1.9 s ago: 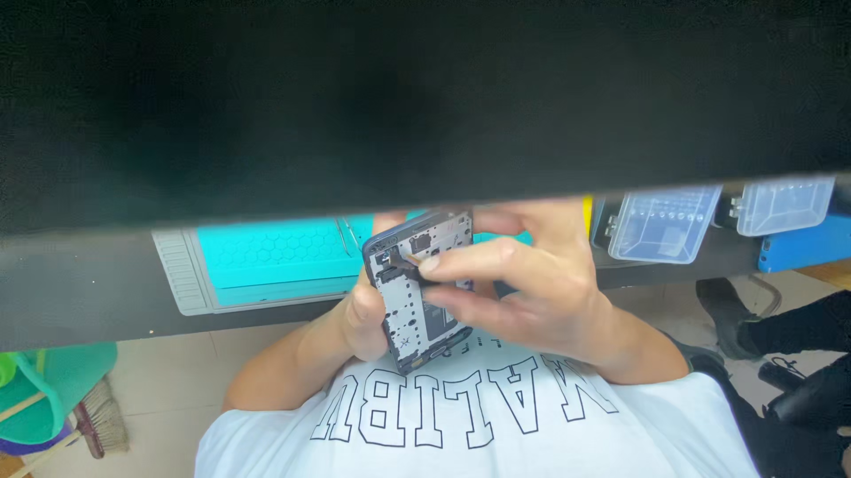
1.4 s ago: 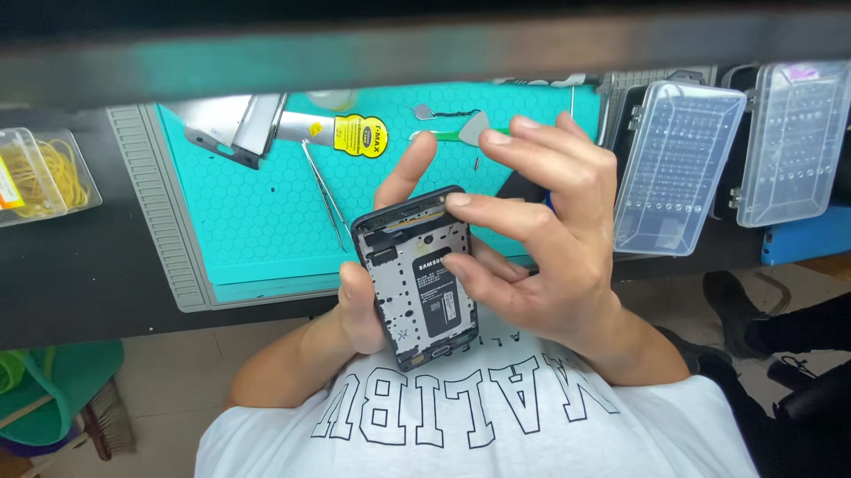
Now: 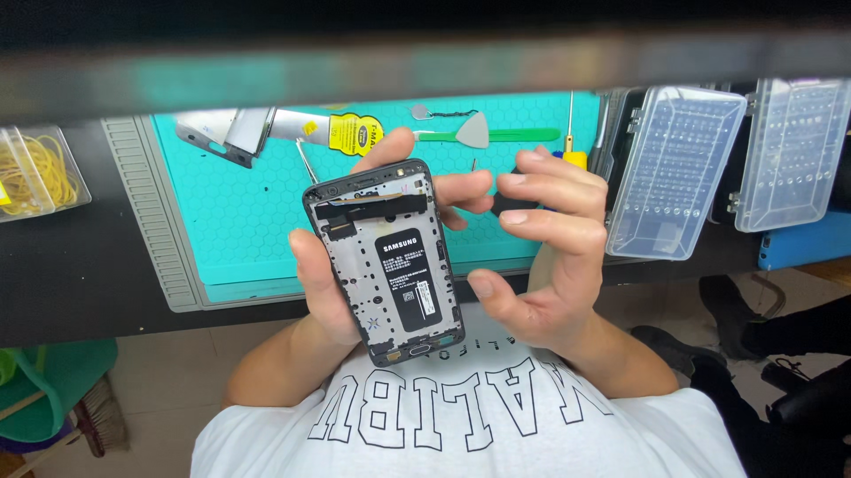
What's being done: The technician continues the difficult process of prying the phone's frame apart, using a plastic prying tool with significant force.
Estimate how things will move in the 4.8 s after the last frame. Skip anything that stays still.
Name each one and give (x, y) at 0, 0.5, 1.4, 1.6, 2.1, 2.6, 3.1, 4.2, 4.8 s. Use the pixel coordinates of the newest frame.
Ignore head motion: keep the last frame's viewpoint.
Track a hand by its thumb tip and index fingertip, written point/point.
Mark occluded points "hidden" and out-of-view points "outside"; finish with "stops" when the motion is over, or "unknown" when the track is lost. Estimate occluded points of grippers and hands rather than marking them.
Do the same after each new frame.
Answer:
opened Samsung phone: (387, 263) (375, 236) (398, 233) (387, 232) (379, 229) (436, 294) (444, 288) (454, 275) (436, 276)
left hand: (297, 245)/(404, 150) (276, 209)/(389, 95) (295, 188)/(429, 79) (286, 194)/(417, 80) (266, 215)/(360, 99) (357, 243)/(421, 209) (355, 247)/(425, 192) (489, 345)/(461, 220) (470, 356)/(439, 224)
right hand: (482, 284)/(516, 229) (493, 273)/(482, 271) (477, 312)/(485, 316) (485, 301)/(486, 310) (448, 338)/(427, 310) (487, 414)/(500, 319) (492, 406)/(515, 319) (491, 309)/(476, 232) (465, 305)/(458, 224)

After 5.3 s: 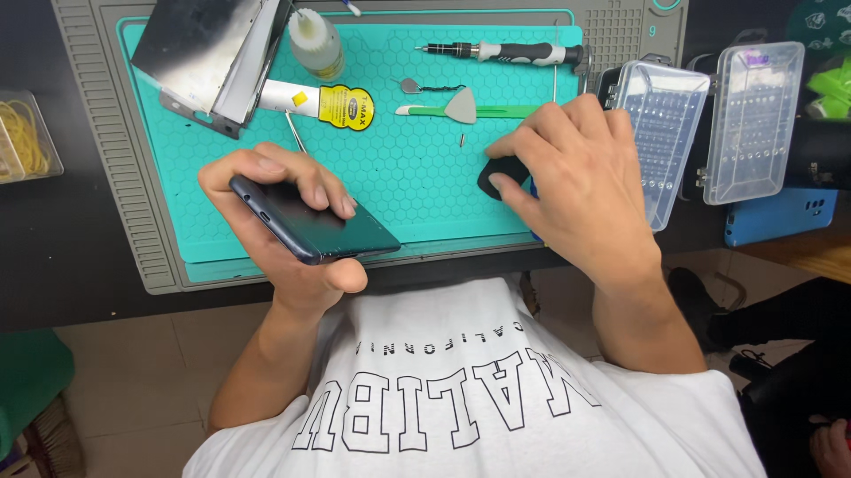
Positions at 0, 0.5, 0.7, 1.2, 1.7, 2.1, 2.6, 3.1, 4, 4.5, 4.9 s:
opened Samsung phone: (315, 224) (294, 222) (348, 211) (391, 231) (426, 215) (434, 214) (438, 208) (467, 213) (482, 220) (494, 227) (498, 227)
gray triangular plastic pick: (460, 106) (459, 113) (470, 102) (456, 235) (495, 223) (503, 226) (505, 217) (512, 221) (524, 228) hidden hidden
left hand: (354, 296)/(278, 188) (321, 278)/(218, 171) (403, 245)/(310, 176) (438, 262)/(358, 220) (457, 239)/(408, 207) (463, 239)/(415, 204) (465, 229)/(417, 200) (486, 230)/(447, 203) (517, 231)/(476, 207) (523, 233)/(487, 213) (527, 225)/(493, 216)
right hand: (492, 179)/(501, 157) (458, 133)/(475, 108) (473, 118)/(481, 126) (452, 243)/(460, 233) (484, 210)/(493, 218) (490, 221)/(496, 223) (492, 209)/(503, 215) (519, 203)/(524, 222) (529, 221)/(559, 229) (555, 214)/(565, 238) (560, 210)/(579, 245)

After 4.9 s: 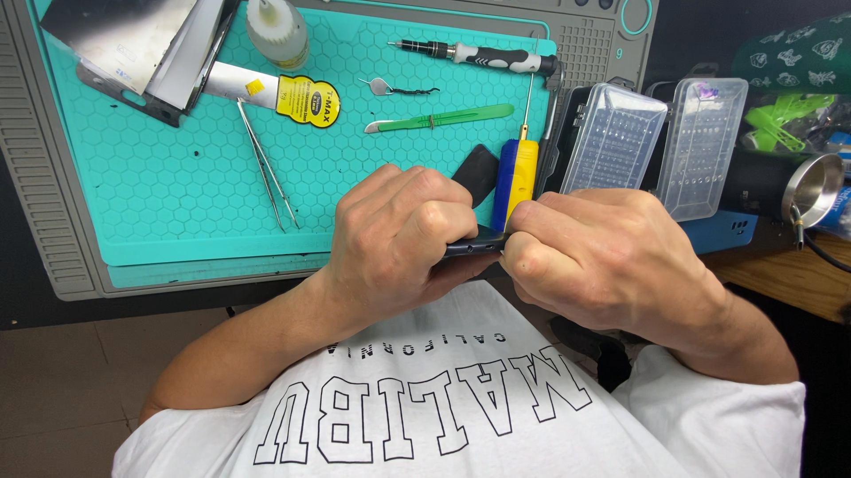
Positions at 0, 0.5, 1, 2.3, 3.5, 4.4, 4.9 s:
opened Samsung phone: (469, 244) (468, 246) (467, 245) (435, 220) (422, 275) (430, 297) (438, 313)
gray triangular plastic pick: hidden hidden hidden (516, 176) (477, 293) (488, 305) hidden
left hand: (500, 246)/(465, 234) (502, 244)/(470, 232) (502, 245)/(469, 231) (491, 246)/(405, 225) (451, 303)/(452, 287) (465, 315)/(467, 295) (472, 330)/(473, 296)
right hand: (531, 230)/(547, 266) (518, 234)/(546, 272) (526, 225)/(538, 269) (495, 193)/(495, 198) (484, 289)/(487, 284) (492, 284)/(512, 303) (510, 283)/(518, 309)

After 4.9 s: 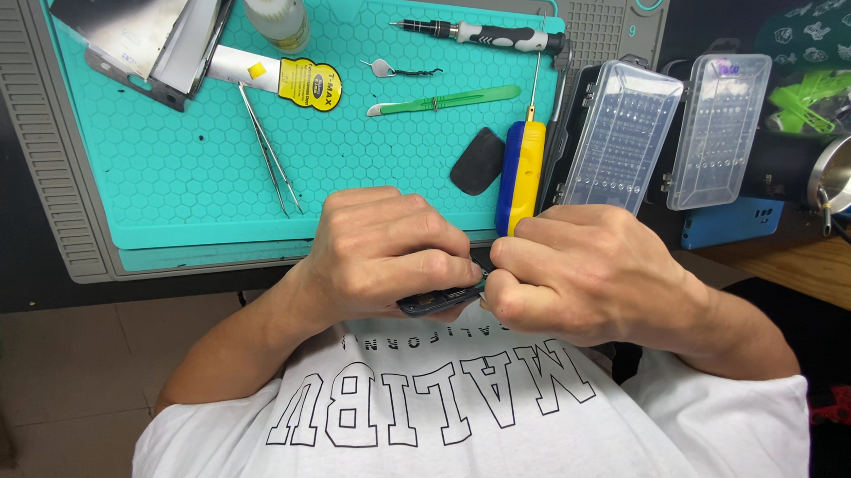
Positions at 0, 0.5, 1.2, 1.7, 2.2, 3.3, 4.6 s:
opened Samsung phone: (439, 292) (427, 297) (413, 271) (378, 246) (300, 251) (288, 243) (330, 239)
gray triangular plastic pick: hidden hidden (469, 298) (433, 280) (344, 281) (337, 281) (406, 175)
left hand: (472, 309)/(475, 276) (468, 275)/(448, 280) (450, 304)/(448, 276) (410, 298)/(396, 261) (328, 300)/(280, 273) (308, 309)/(259, 270) (326, 301)/(261, 260)
right hand: (513, 263)/(521, 291) (478, 281)/(499, 299) (475, 273)/(493, 288) (431, 287)/(445, 275) (350, 280)/(360, 271) (350, 263)/(359, 273) (454, 170)/(442, 148)

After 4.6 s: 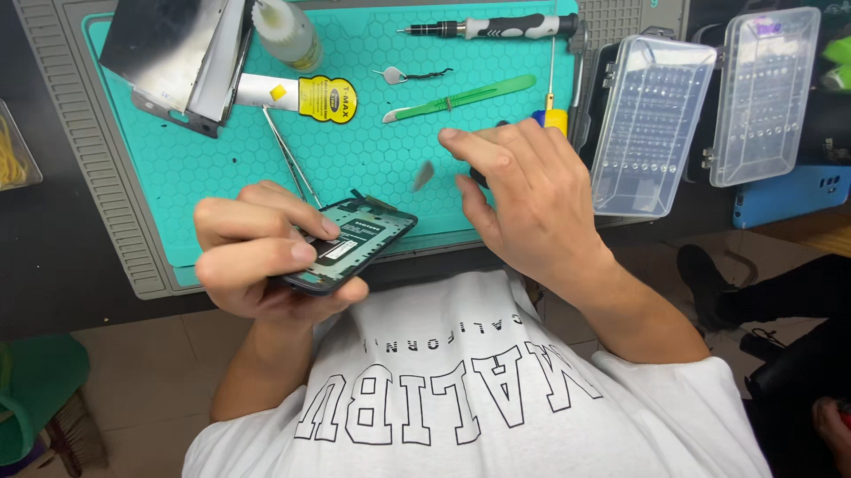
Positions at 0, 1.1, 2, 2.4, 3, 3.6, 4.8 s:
opened Samsung phone: (346, 243) (498, 169) (498, 169) (498, 169) (498, 169) (498, 169) (505, 160)
thin dark triangular pick: hidden hidden hidden hidden (645, 200) (693, 206) (714, 233)
left hand: (349, 302)/(287, 266) (564, 228)/(555, 217) (615, 222)/(657, 137) (600, 234)/(665, 138) (618, 214)/(638, 122) (606, 223)/(636, 128) (484, 223)/(480, 113)
right hand: (471, 167)/(455, 146) (676, 203)/(734, 150) (753, 182)/(753, 155) (724, 193)/(731, 162) (631, 213)/(649, 216) (685, 210)/(678, 205) (706, 234)/(710, 230)

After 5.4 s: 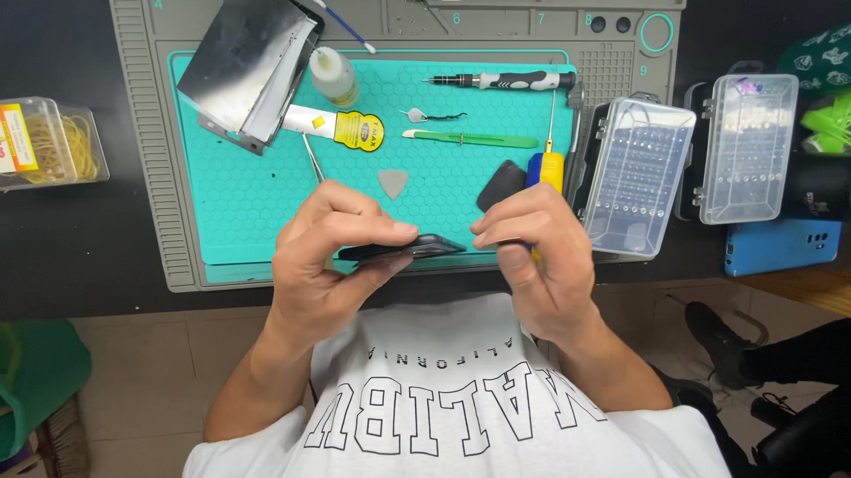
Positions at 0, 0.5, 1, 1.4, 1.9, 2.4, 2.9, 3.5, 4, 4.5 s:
opened Samsung phone: (396, 248) (382, 240) (376, 240) (351, 218) (366, 222) (352, 230) (330, 248) (334, 255) (325, 258) (358, 261)
thin dark triangular pick: (512, 243) (456, 260) (435, 257) (450, 262) (437, 263) (452, 254) (444, 280) (450, 310) (450, 295) (457, 279)
left hand: (409, 244)/(402, 223) (400, 252)/(382, 207) (437, 263)/(380, 196) (334, 236)/(344, 172) (376, 205)/(375, 192) (350, 227)/(364, 176) (252, 223)/(336, 195) (217, 242)/(325, 182) (206, 263)/(311, 187) (258, 236)/(358, 161)
right hand: (500, 249)/(478, 248) (451, 262)/(449, 254) (421, 257)/(429, 255) (441, 273)/(445, 270) (425, 275)/(439, 285) (444, 265)/(446, 284) (430, 293)/(447, 309) (440, 319)/(452, 334) (436, 308)/(450, 323) (450, 288)/(461, 307)

